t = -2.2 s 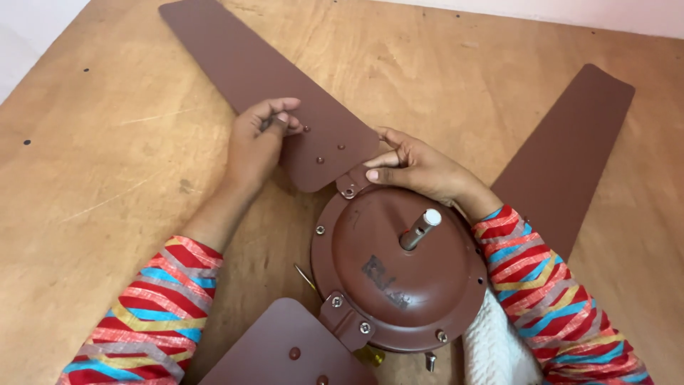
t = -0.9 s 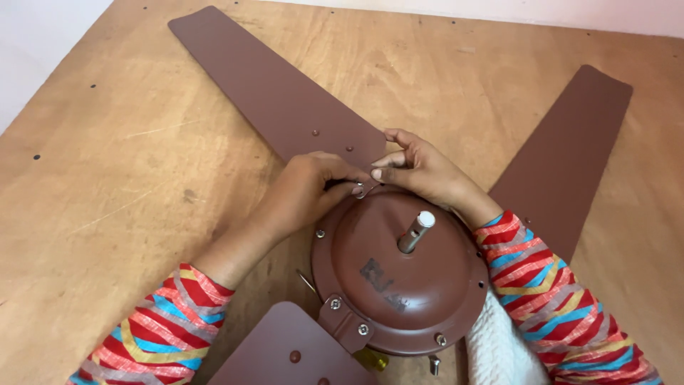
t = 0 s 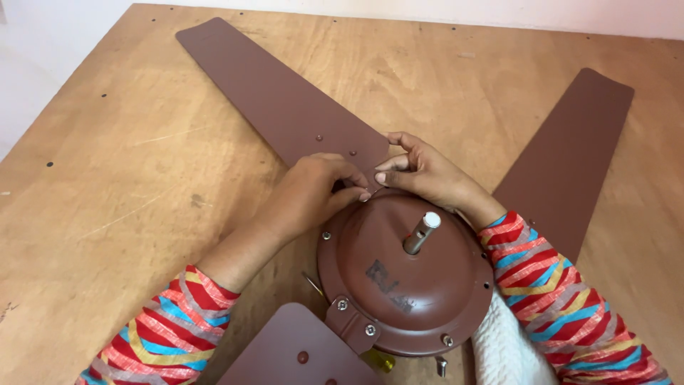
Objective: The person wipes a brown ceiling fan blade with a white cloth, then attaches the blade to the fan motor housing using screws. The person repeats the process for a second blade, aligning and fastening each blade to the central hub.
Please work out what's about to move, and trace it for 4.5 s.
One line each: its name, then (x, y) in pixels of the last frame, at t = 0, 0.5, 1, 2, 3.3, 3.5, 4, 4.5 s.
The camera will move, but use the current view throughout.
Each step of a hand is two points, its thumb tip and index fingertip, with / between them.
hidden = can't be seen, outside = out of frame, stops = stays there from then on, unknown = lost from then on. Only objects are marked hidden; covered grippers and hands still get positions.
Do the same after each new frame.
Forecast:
left hand: (363, 194)/(359, 186) (363, 191)/(356, 184) (364, 197)/(374, 186) (369, 199)/(363, 190) (373, 195)/(366, 181) (371, 193)/(375, 180) (362, 194)/(368, 184) (354, 169)/(363, 148)

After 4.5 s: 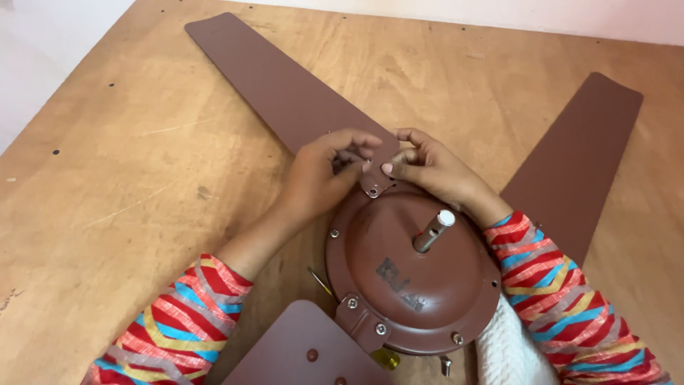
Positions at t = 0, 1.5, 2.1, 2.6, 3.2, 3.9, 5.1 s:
brown fan blade: (295, 96) (296, 93) (301, 82) stops
left hand: (364, 165)/(374, 144) (305, 132)/(300, 117) (299, 131)/(293, 108) stops
right hand: (387, 164)/(384, 133) (384, 181)/(375, 172) (377, 190)/(367, 177) (375, 193)/(367, 183) (380, 194)/(367, 183) (369, 193)/(370, 184) (375, 194)/(365, 180)

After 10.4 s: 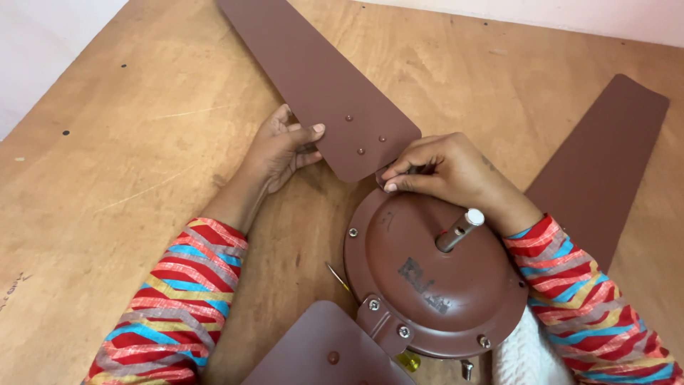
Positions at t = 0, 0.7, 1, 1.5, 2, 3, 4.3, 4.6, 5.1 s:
right hand: (394, 186)/(385, 175) (391, 190)/(385, 180) (386, 186)/(393, 178) (395, 182)/(391, 176) (390, 183)/(402, 179) (390, 177)/(401, 181) (394, 180)/(396, 182) (404, 186)/(387, 179) (399, 181)/(397, 181)

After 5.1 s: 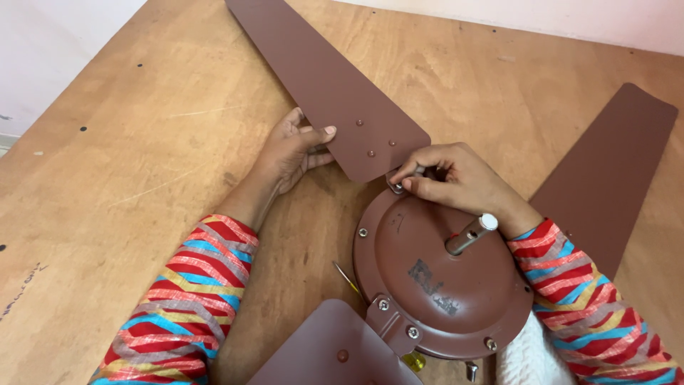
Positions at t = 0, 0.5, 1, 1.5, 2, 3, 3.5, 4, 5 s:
brown fan blade: (328, 86) (328, 86) (326, 86) (328, 86) (328, 87) (329, 89) (331, 86) (334, 94) (352, 117)
left hand: (331, 128)/(327, 107) (330, 127)/(326, 107) (330, 128)/(326, 108) (330, 128)/(325, 110) (330, 128)/(325, 110) (333, 131)/(330, 113) (321, 121)/(278, 92) (319, 119)/(301, 94) outside/(498, 383)
right hand: (409, 185)/(407, 184) (406, 181)/(415, 180) (403, 185)/(404, 183) (405, 188)/(399, 181) (397, 179)/(417, 187) (439, 130)/(422, 147) (441, 135)/(427, 133) (522, 236)/(514, 222) (553, 313)/(548, 291)

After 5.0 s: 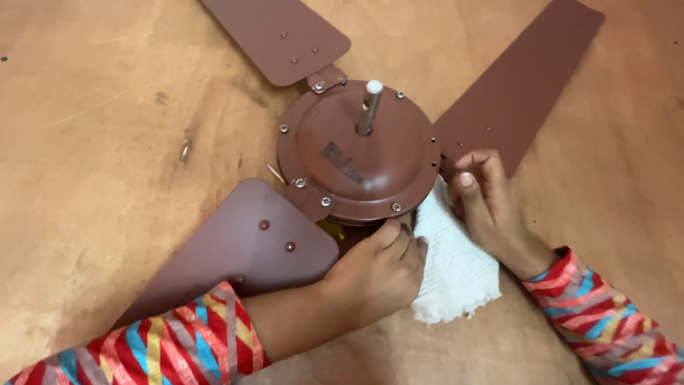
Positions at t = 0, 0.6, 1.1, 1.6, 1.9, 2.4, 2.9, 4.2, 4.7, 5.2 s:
brown fan blade: (518, 94) (521, 89) (551, 82) (591, 106) (581, 130) (583, 126) (572, 144) (583, 147) stops
left hand: (406, 268)/(416, 238) (395, 275)/(417, 241) (401, 274)/(430, 252) (408, 179)/(419, 159) (436, 147)/(451, 135) (432, 121)/(453, 112) (429, 134)/(468, 105) (432, 134)/(456, 112) (445, 131)/(447, 134) (440, 127)/(430, 133)
right hand: (462, 176)/(463, 164) (508, 106)/(579, 75) (576, 84)/(569, 83) (623, 122)/(642, 109) (598, 149)/(614, 128) (612, 144)/(620, 126) (594, 163)/(594, 162) (579, 160)/(576, 153) (583, 160)/(579, 153) (583, 159)/(581, 150)

